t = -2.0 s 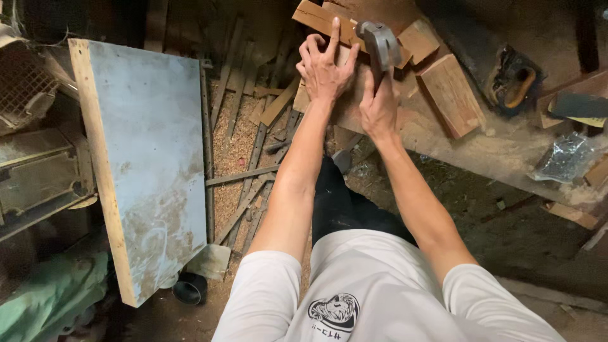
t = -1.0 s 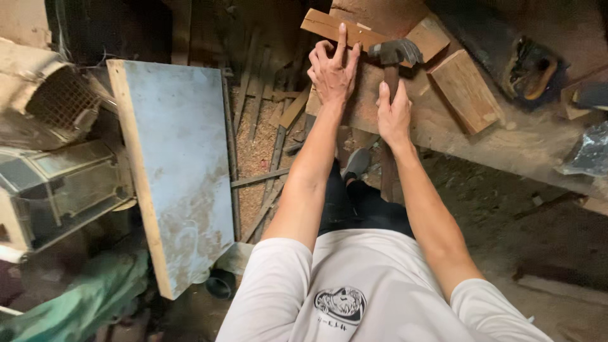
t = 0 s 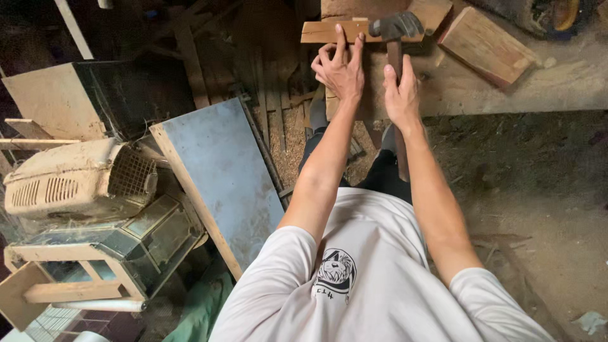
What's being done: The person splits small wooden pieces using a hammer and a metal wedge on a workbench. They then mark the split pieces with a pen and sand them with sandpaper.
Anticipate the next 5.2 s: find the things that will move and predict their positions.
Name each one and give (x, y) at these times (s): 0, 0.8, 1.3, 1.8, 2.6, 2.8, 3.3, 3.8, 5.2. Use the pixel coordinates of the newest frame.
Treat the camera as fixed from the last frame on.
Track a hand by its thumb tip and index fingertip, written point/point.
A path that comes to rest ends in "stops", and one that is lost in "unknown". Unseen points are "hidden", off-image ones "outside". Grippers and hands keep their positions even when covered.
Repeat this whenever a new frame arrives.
claw hammer with wooden handle: (395, 65) (390, 53) (382, 50) (383, 49) (397, 39) (391, 39) (382, 39) (373, 47) (370, 51)
T-shaped wooden piece (bar on a thin slat): (359, 32) (353, 24) (349, 25) (346, 26) (341, 26) (342, 28) (339, 27) (334, 28) (331, 30)
left hand: (361, 41)/(342, 24) (362, 37)/(333, 20) (358, 39)/(332, 23) (355, 40)/(330, 24) (351, 40)/(325, 25) (351, 42)/(325, 26) (349, 42)/(323, 26) (345, 41)/(318, 29) (342, 41)/(312, 30)
right hand: (388, 64)/(405, 51) (383, 54)/(397, 42) (376, 60)/(386, 50) (379, 51)/(376, 55) (390, 29)/(385, 34) (383, 34)/(379, 39) (378, 44)/(376, 50) (373, 73)/(370, 65) (365, 67)/(375, 53)

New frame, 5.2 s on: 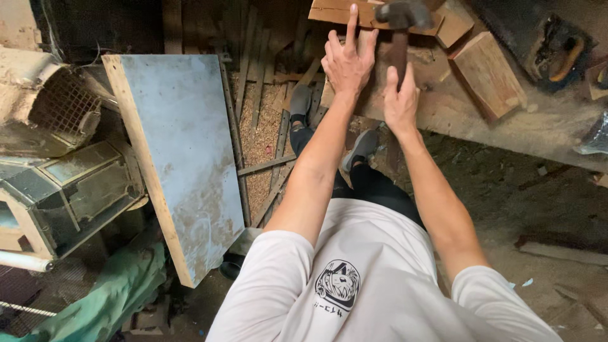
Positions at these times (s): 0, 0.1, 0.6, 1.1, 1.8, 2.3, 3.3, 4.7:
claw hammer with wooden handle: (400, 55) (415, 51) (404, 44) (390, 32) (377, 29) (382, 20) (372, 17) (371, 15)
T-shaped wooden piece (bar on a thin slat): (371, 14) (370, 18) (345, 19) (344, 16) (338, 12) (337, 15) (333, 16) (331, 15)
left hand: (376, 33)/(352, 5) (375, 35)/(353, 7) (360, 40)/(324, 21) (359, 54)/(335, 47) (360, 47)/(337, 45) (361, 52)/(339, 47) (361, 44)/(342, 49) (358, 43)/(341, 50)
right hand: (392, 69)/(402, 59) (404, 64)/(407, 57) (397, 65)/(397, 59) (387, 47)/(393, 47) (381, 44)/(384, 40) (385, 34)/(389, 28) (383, 31)/(383, 28) (378, 28)/(378, 25)

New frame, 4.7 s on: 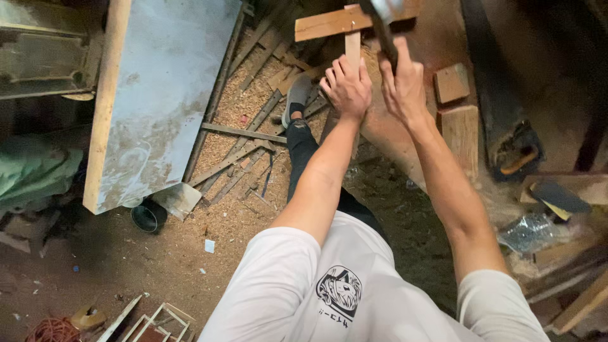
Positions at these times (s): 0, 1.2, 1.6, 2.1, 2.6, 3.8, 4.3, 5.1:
claw hammer with wooden handle: (386, 40) (382, 29) (387, 30) (384, 36) (379, 52) (375, 42) (370, 43) (418, 63)
T-shaped wooden piece (bar on a thin slat): (352, 21) (345, 20) (346, 20) (344, 23) (346, 24) (345, 22) (342, 23) (368, 6)
left hand: (362, 60)/(344, 58) (358, 59)/(341, 58) (359, 60)/(341, 59) (357, 59)/(340, 60) (360, 61)/(342, 61) (360, 59)/(344, 61) (361, 60)/(340, 59) (368, 52)/(348, 37)
right hand: (385, 55)/(386, 53) (383, 49)/(386, 43) (381, 50)/(386, 39) (380, 51)/(384, 45) (377, 71)/(381, 62) (377, 61)/(377, 56) (370, 63)/(374, 55) (405, 85)/(410, 85)

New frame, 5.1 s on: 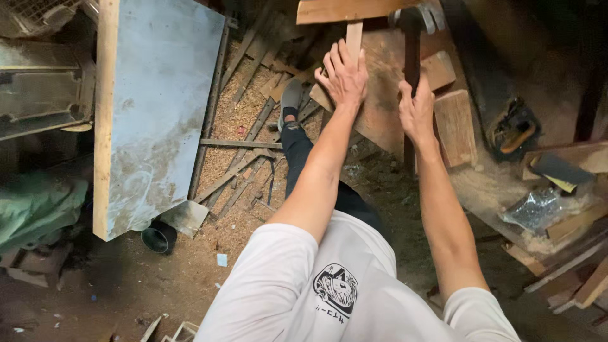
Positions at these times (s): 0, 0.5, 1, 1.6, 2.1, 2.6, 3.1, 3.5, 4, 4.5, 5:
claw hammer with wooden handle: (412, 57) (385, 50) (397, 38) (391, 43) (388, 43) (396, 35) (409, 34) (432, 34) (389, 57) (381, 53) (399, 44)
T-shaped wooden piece (bar on a thin slat): (355, 10) (358, 11) (360, 12) (362, 10) (363, 7) (360, 8) (362, 9) (364, 12) (364, 9) (363, 14) (366, 15)
right hand: (403, 80)/(407, 79) (386, 67)/(389, 63) (389, 54)/(395, 50) (384, 61)/(389, 60) (381, 65)/(393, 59) (387, 58)/(399, 50) (398, 58)/(423, 41) (410, 66)/(425, 40) (378, 85)/(380, 89) (374, 78)/(379, 71) (390, 60)/(392, 61)

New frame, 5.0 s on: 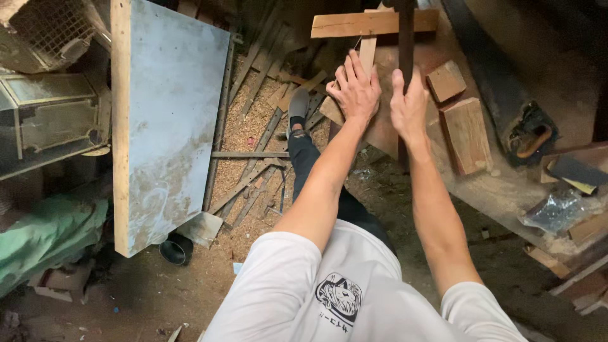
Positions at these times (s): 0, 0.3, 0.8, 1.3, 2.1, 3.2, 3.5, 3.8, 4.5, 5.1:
claw hammer with wooden handle: (406, 52) (427, 80) (437, 89) (434, 85) (427, 66) (441, 57) (439, 52) (457, 51) (438, 68) (413, 69)
T-shaped wooden piece (bar on a thin slat): (371, 25) (386, 32) (388, 38) (392, 36) (393, 38) (395, 31) stops
left hand: (374, 66)/(350, 49) (380, 76)/(361, 50) (378, 81)/(362, 53) (378, 82)/(366, 49) (370, 85)/(366, 51) (385, 74)/(369, 47) stops
right hand: (398, 69)/(400, 69) (424, 105)/(432, 95) (438, 101)/(467, 104) (436, 95)/(459, 77) (436, 75)/(467, 66) (441, 76)/(445, 69) (443, 69)/(451, 68) (445, 77)/(451, 69) (423, 89)/(431, 84) (405, 96)/(413, 92)

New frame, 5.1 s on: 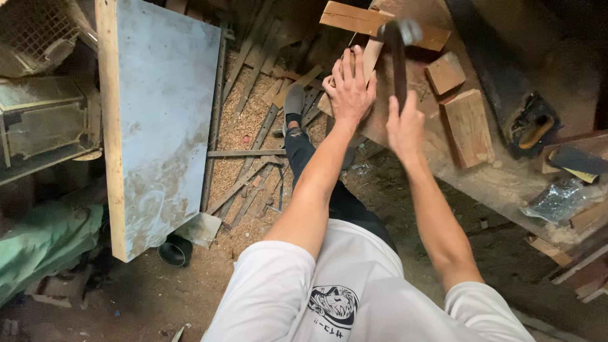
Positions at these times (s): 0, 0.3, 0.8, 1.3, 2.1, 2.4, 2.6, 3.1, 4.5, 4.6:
claw hammer with wooden handle: (399, 68) (420, 71) (420, 80) (399, 78) (400, 70) (382, 60) (390, 62) (394, 65) (398, 53) (411, 55)
right hand: (392, 96)/(400, 91) (400, 115)/(399, 119) (400, 118)/(406, 114) (392, 115)/(394, 117) (394, 111)/(402, 100) (383, 84)/(395, 69) (386, 84)/(392, 78) (391, 85)/(393, 79) (390, 85)/(396, 86) (396, 85)/(400, 82)

